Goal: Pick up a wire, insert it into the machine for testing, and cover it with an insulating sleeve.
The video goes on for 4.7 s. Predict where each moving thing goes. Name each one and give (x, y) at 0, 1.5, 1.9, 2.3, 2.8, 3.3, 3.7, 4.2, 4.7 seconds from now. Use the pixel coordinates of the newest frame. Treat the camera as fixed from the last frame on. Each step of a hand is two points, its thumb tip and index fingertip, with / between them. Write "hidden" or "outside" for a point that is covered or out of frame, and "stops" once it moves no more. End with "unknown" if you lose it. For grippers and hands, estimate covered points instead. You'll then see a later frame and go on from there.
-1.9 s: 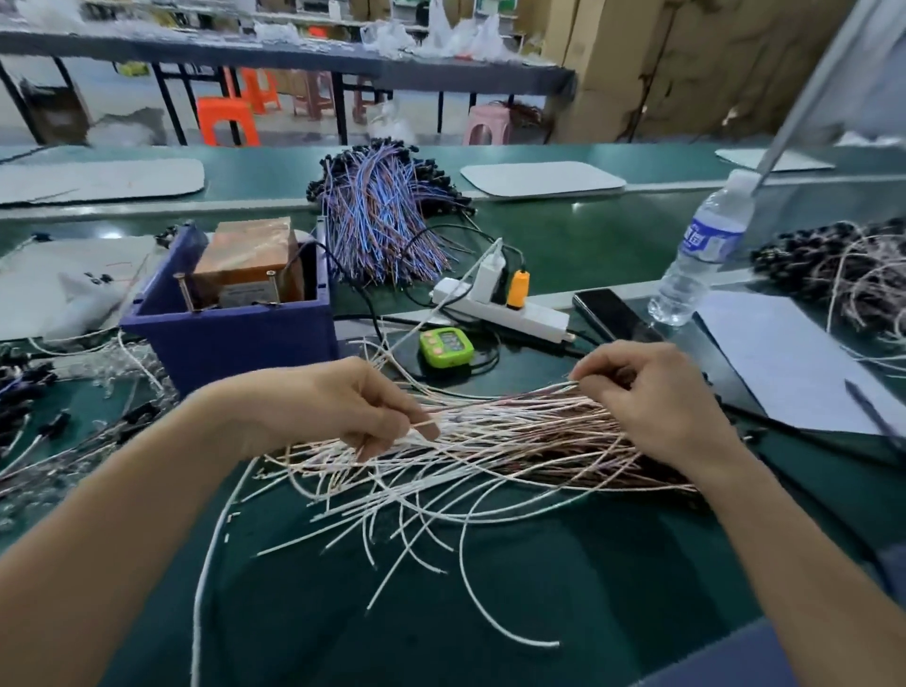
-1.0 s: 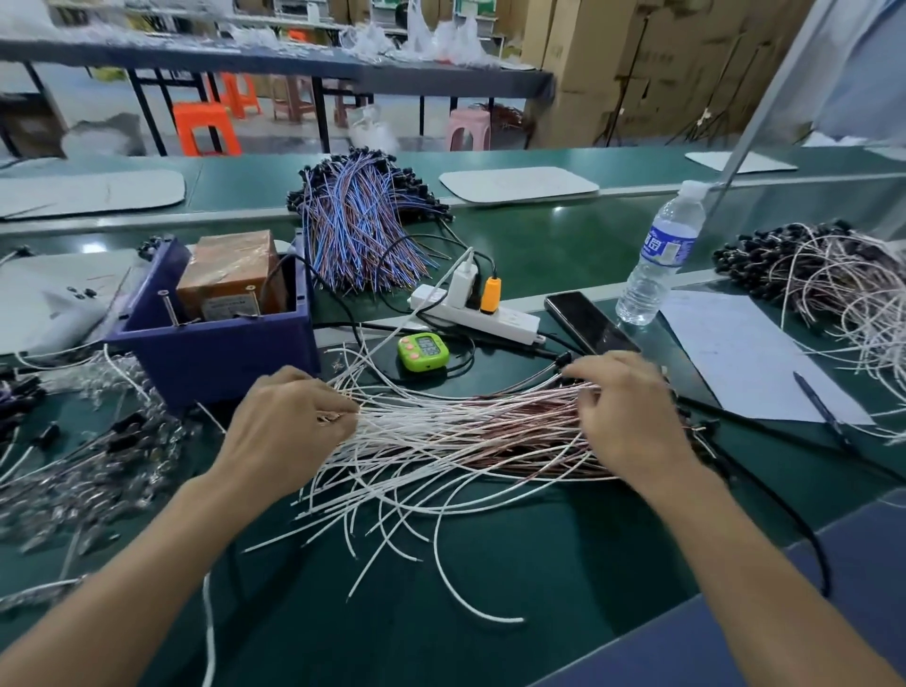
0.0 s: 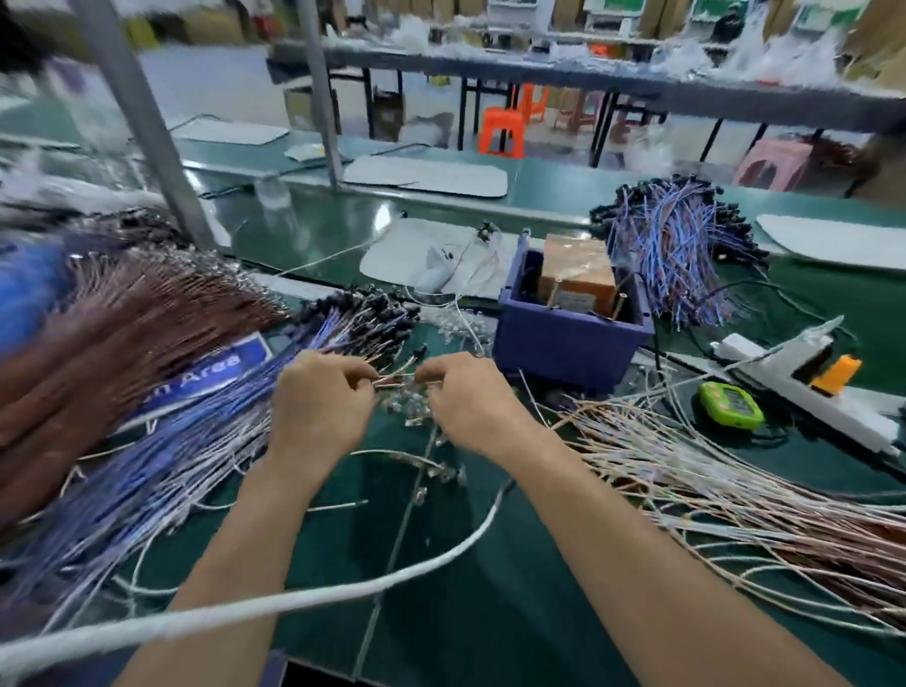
white and brown wire with black connector: hidden (406, 331) (463, 338) (563, 349) (626, 363) (618, 363) (569, 364) (581, 351) (597, 362)
left hand: (363, 379)/(380, 373) (402, 337)/(410, 335) (395, 346)/(412, 338) (518, 341)/(537, 332) (610, 377)/(628, 361) (490, 353)/(503, 337) (405, 335)/(418, 318) (412, 331)/(419, 322) (434, 326)/(445, 318)
right hand: (442, 388)/(410, 383) (431, 318)/(402, 320) (580, 344)/(557, 340) (621, 368)/(607, 359) (632, 368)/(619, 366) (652, 362)/(644, 368) (608, 365)/(601, 377) (628, 349)/(619, 361) (633, 365)/(636, 388)

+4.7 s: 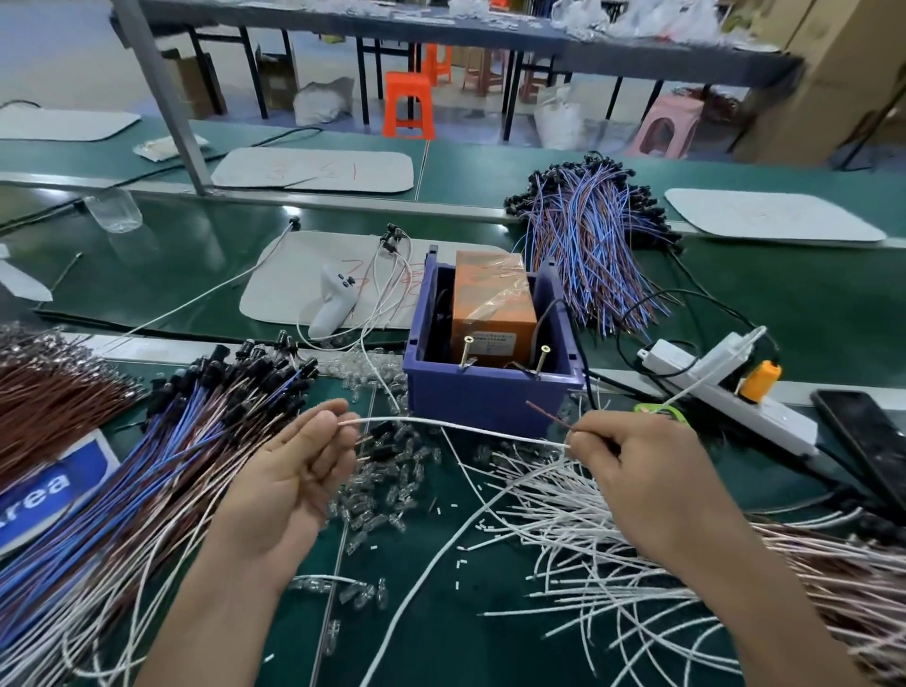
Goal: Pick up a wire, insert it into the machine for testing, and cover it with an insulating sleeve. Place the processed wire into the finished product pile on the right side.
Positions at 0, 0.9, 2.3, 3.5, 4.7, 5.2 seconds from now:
white and brown wire with black connector: (531, 441) (498, 510) (507, 506) (479, 527) (560, 493) (779, 533)
left hand: (327, 420)/(341, 406) (409, 414)/(423, 410) (449, 405)/(466, 393) (448, 429)/(459, 424) (534, 479)/(546, 512) (692, 512)/(695, 532)
right hand: (570, 434)/(576, 463) (586, 383)/(567, 374) (571, 371)/(588, 389) (470, 487)/(478, 486) (580, 488)/(601, 516) (902, 557)/(886, 545)

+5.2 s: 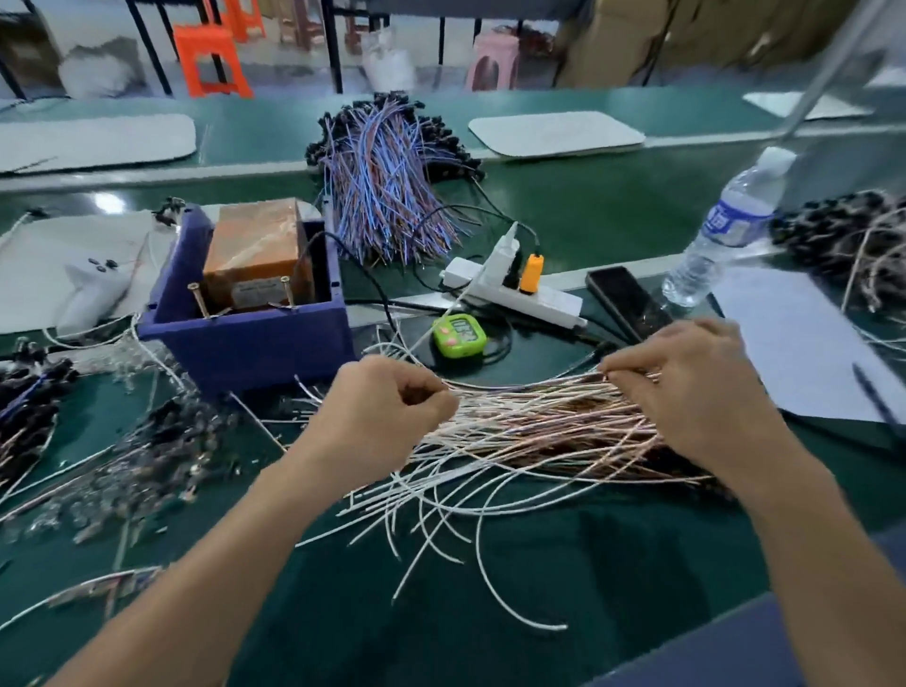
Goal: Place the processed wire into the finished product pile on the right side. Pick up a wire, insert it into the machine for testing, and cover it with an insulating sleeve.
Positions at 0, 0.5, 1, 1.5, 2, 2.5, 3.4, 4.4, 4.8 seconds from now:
white and brown wire with black connector: (521, 388) (551, 394) hidden hidden hidden hidden hidden hidden hidden
white and brown wire with black connector: hidden hidden hidden hidden hidden hidden outside (78, 328) (339, 375)
left hand: (453, 393)/(454, 409) (466, 413)/(468, 412) (372, 402)/(378, 395) (2, 480)/(20, 464) outside outside outside (54, 328)/(37, 323) (284, 389)/(282, 371)
right hand: (607, 378)/(595, 372) (667, 396)/(645, 386) (519, 396)/(480, 381) (129, 451)/(57, 451) (15, 423)/outside (38, 419)/outside outside (327, 332)/(297, 342) (424, 381)/(410, 396)

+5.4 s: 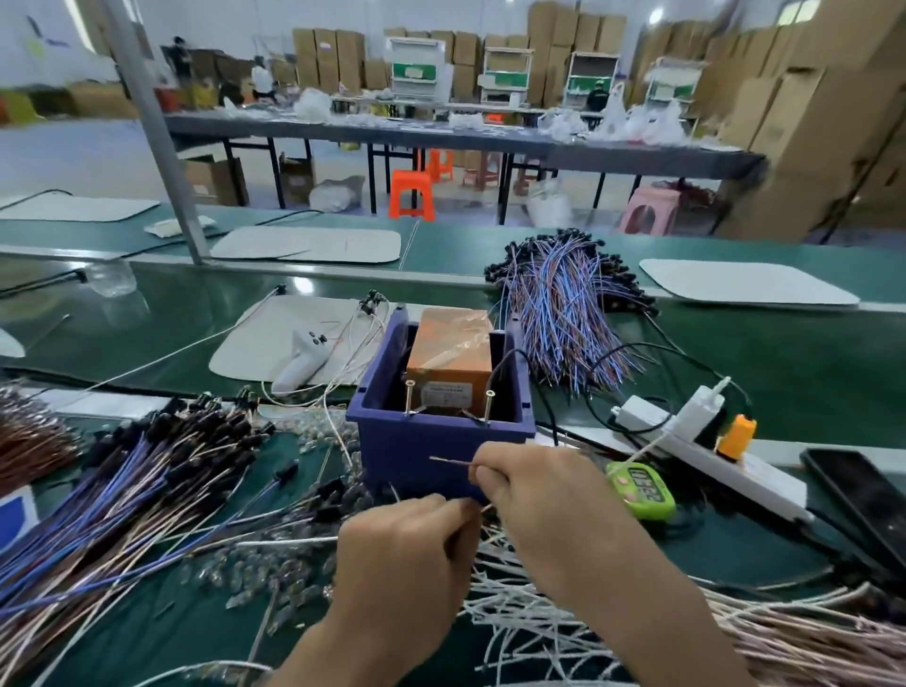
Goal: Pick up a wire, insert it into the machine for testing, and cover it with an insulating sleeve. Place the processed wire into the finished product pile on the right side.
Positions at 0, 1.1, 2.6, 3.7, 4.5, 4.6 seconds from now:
white and brown wire with black connector: (484, 509) (494, 501) (460, 552) (478, 522) (519, 538) (529, 551)
left hand: (473, 513)/(476, 524) (345, 471)/(357, 432) (386, 422)/(391, 422) (473, 492)/(476, 461) (445, 491)/(457, 467) (446, 505)/(461, 487)
right hand: (477, 465)/(483, 488) (547, 483)/(545, 528) (522, 428)/(530, 443) (490, 497)/(508, 511) (574, 594)/(563, 604) (592, 594)/(585, 620)

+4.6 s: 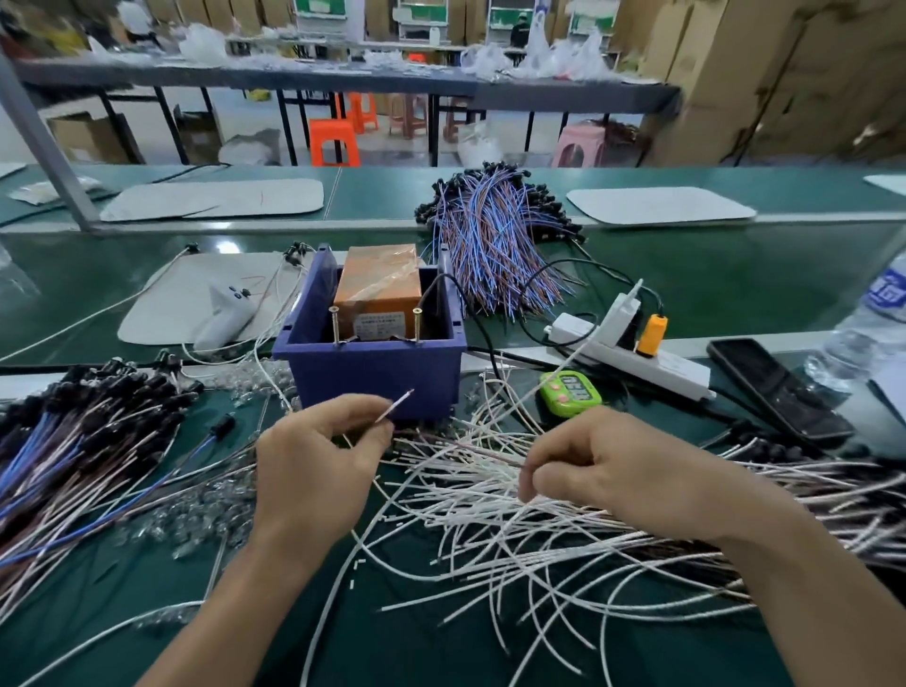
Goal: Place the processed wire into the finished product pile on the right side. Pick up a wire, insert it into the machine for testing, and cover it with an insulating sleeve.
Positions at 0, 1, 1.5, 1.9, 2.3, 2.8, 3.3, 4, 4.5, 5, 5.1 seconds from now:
white and brown wire with black connector: (470, 450) (687, 447) (692, 473) hidden hidden hidden hidden hidden hidden hidden hidden
left hand: (390, 426)/(399, 404) (585, 442)/(605, 459) (567, 471)/(586, 466) (568, 473)/(578, 467) (478, 437)/(496, 433) (172, 471)/(193, 460) (77, 512)/(79, 485) (73, 470)/(12, 417) outside/(12, 432) outside outside/(2, 420)
right hand: (528, 476)/(523, 497) (767, 407)/(793, 446) (813, 477)/(843, 468) (786, 456)/(778, 431) (578, 450)/(567, 412) (224, 450)/(200, 469) (181, 459)/(148, 470) (214, 454)/(174, 470) (161, 446)/(91, 432) (137, 445)/(64, 420) (129, 451)/(54, 418)

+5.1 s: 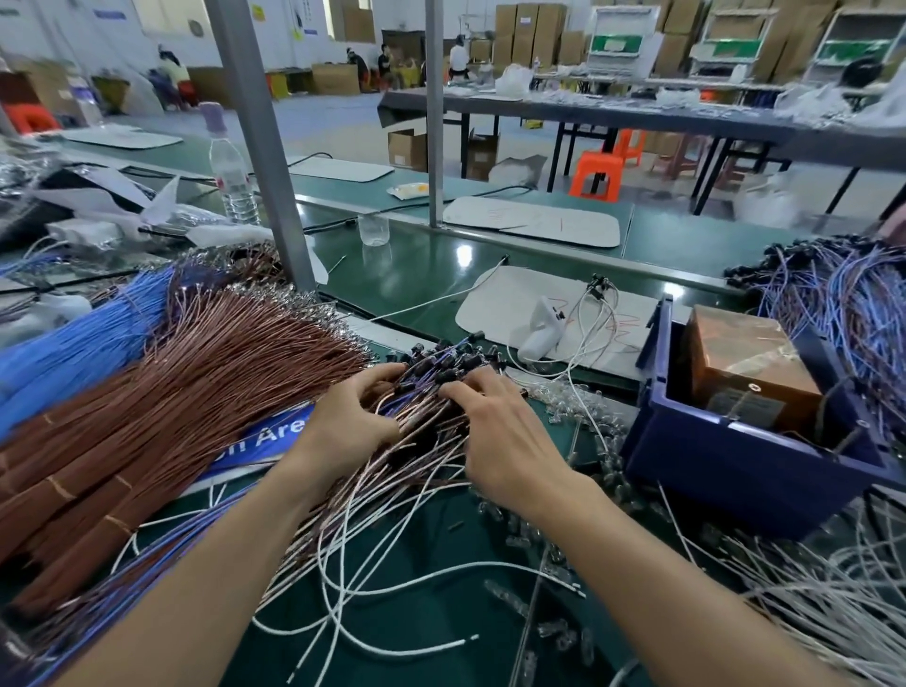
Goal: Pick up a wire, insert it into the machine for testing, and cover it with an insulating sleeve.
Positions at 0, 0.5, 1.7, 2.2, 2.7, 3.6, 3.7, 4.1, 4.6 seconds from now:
white and brown wire with black connector: hidden hidden (481, 435) (480, 417) (739, 522) (788, 567) (793, 573) (785, 571) (852, 540)
left hand: (392, 433)/(409, 369) (390, 385)/(392, 355) (476, 458)/(496, 436) (462, 413)/(467, 401) (706, 513)/(730, 502) (756, 566)/(777, 494) (776, 581)/(782, 483) (781, 585)/(795, 516) (642, 451)/(637, 441)
right hand: (481, 430)/(441, 382) (459, 448)/(426, 393) (538, 433)/(510, 439) (636, 449)/(600, 464) outside/(897, 604) (829, 585)/(811, 565) (831, 584)/(812, 563) (823, 585)/(811, 582) outside

